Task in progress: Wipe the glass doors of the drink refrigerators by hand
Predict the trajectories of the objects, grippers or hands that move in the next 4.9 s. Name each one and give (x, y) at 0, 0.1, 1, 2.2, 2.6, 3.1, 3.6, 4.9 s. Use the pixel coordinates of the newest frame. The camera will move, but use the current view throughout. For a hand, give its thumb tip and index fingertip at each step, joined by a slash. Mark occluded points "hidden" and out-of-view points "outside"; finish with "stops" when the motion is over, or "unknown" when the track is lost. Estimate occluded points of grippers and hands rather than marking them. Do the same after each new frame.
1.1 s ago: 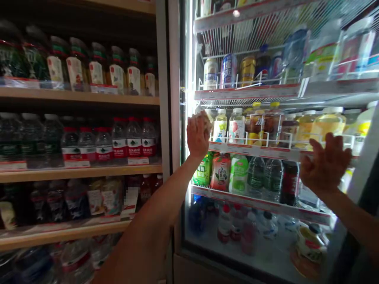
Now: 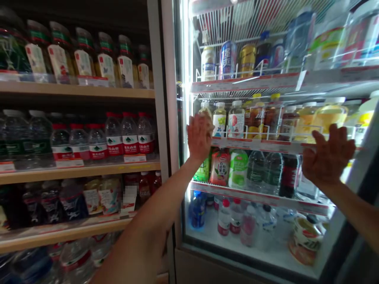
small whitish wiping cloth: (204, 121) (240, 161) (216, 138) (251, 159) (259, 173) (223, 119) (243, 165) (234, 169)
left hand: (212, 140)/(212, 124) (226, 158)/(240, 149) (220, 152)/(222, 139) (236, 156)/(251, 150) (243, 168)/(257, 163) (228, 139)/(231, 123) (229, 161)/(245, 157) (223, 164)/(237, 164)

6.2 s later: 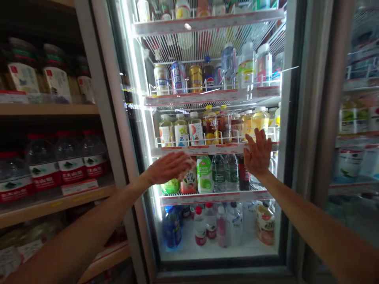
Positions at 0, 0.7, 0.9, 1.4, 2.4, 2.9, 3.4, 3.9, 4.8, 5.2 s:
small whitish wiping cloth: (187, 165) (201, 142) (219, 166) (227, 152) (264, 144) (220, 162) (232, 172) (269, 172) (261, 183) (266, 187)
left hand: (178, 167)/(188, 161) (199, 152)/(206, 141) (208, 163)/(218, 156) (224, 157)/(226, 139) (192, 165)/(186, 149) (203, 185)/(200, 169) (200, 186)/(200, 170) (203, 199)/(202, 181) (198, 208)/(193, 190) (198, 210)/(194, 193)
right hand: (244, 148)/(245, 133) (244, 148)/(245, 133) (246, 148)/(245, 134) (235, 161)/(233, 143) (252, 150)/(263, 134) (223, 171)/(220, 155) (233, 181)/(230, 166) (249, 178)/(257, 162) (247, 190)/(257, 175) (252, 193)/(263, 179)

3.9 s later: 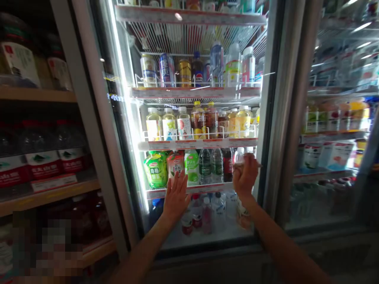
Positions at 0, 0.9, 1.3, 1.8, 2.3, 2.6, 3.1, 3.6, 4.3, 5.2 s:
small whitish wiping cloth: (246, 164) (240, 174) (244, 178) (212, 183) (171, 199) (150, 194) (144, 170) (168, 145) (216, 129) (235, 125)
left hand: (188, 191)/(187, 174) (184, 199)/(179, 183) (183, 202)/(181, 185) (170, 213)/(172, 197) (150, 215)/(148, 198) (137, 217)/(134, 199) (130, 210)/(125, 192) (148, 178)/(143, 160) (170, 161)/(160, 142) (165, 152)/(156, 135)
right hand: (230, 170)/(237, 156) (228, 181)/(237, 167) (232, 183)/(241, 171) (210, 194)/(212, 179) (176, 201)/(163, 194) (154, 196)/(141, 190) (146, 184)/(134, 176) (169, 159)/(160, 146) (211, 144)/(210, 129) (228, 133)/(226, 118)

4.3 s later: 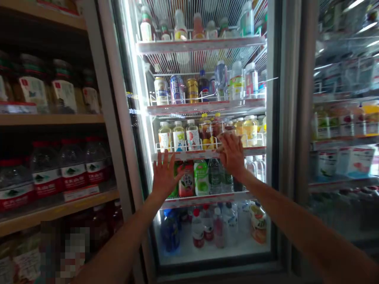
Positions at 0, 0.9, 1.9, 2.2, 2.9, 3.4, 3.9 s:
small whitish wiping cloth: (226, 141) (244, 137) (199, 111) (187, 98) (148, 107) (146, 160) (180, 146)
left hand: (183, 172)/(173, 154) (178, 164)/(170, 148) (165, 134)/(156, 119) (159, 135)/(149, 119) (130, 141)/(121, 123) (132, 149)/(124, 132) (162, 160)/(160, 143)
right hand: (222, 156)/(220, 141) (238, 144)/(234, 130) (204, 115)/(196, 101) (187, 110)/(179, 92) (145, 121)/(137, 110) (153, 161)/(139, 156) (183, 159)/(171, 150)

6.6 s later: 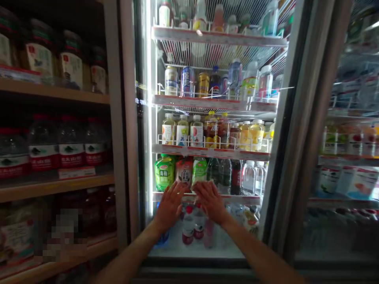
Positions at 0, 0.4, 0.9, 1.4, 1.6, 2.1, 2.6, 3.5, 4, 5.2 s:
small whitish wiping cloth: (201, 189) (211, 178) (183, 159) (176, 204) (153, 160) (187, 191) (208, 169) (250, 156) (209, 122) (193, 122)
left hand: (179, 201)/(187, 187) (216, 186)/(215, 172) (188, 180)/(195, 171) (173, 202)/(183, 198) (163, 181)/(168, 172) (184, 197)/(194, 194) (206, 185)/(215, 177) (246, 168)/(257, 161) (217, 141)/(224, 128) (191, 128)/(195, 114)
right hand: (203, 195)/(195, 183) (215, 192)/(212, 177) (228, 172)/(227, 160) (226, 171)/(226, 161) (226, 171)/(225, 159) (227, 171)/(225, 158) (246, 186)/(244, 171) (268, 183)/(274, 167) (252, 173)/(254, 157) (229, 157)/(231, 143)

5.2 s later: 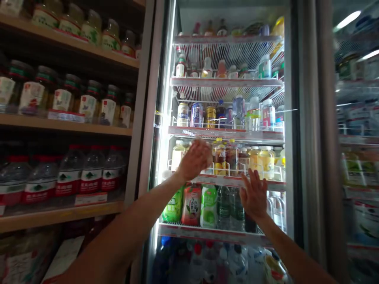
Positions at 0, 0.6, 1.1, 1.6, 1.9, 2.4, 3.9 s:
small whitish wiping cloth: (203, 151) (191, 138) (203, 142) (223, 146) (239, 143) (236, 150) (250, 157)
left hand: (201, 156)/(206, 144) (204, 150)/(203, 136) (190, 161)/(185, 144) (191, 160)/(187, 144) (192, 161)/(187, 144) (192, 161)/(188, 145) (191, 164)/(187, 148)
right hand: (241, 187)/(242, 173) (240, 184)/(242, 170) (200, 151)/(199, 138) (227, 156)/(223, 144) (242, 153)/(240, 140) (242, 158)/(236, 147) (243, 166)/(241, 153)

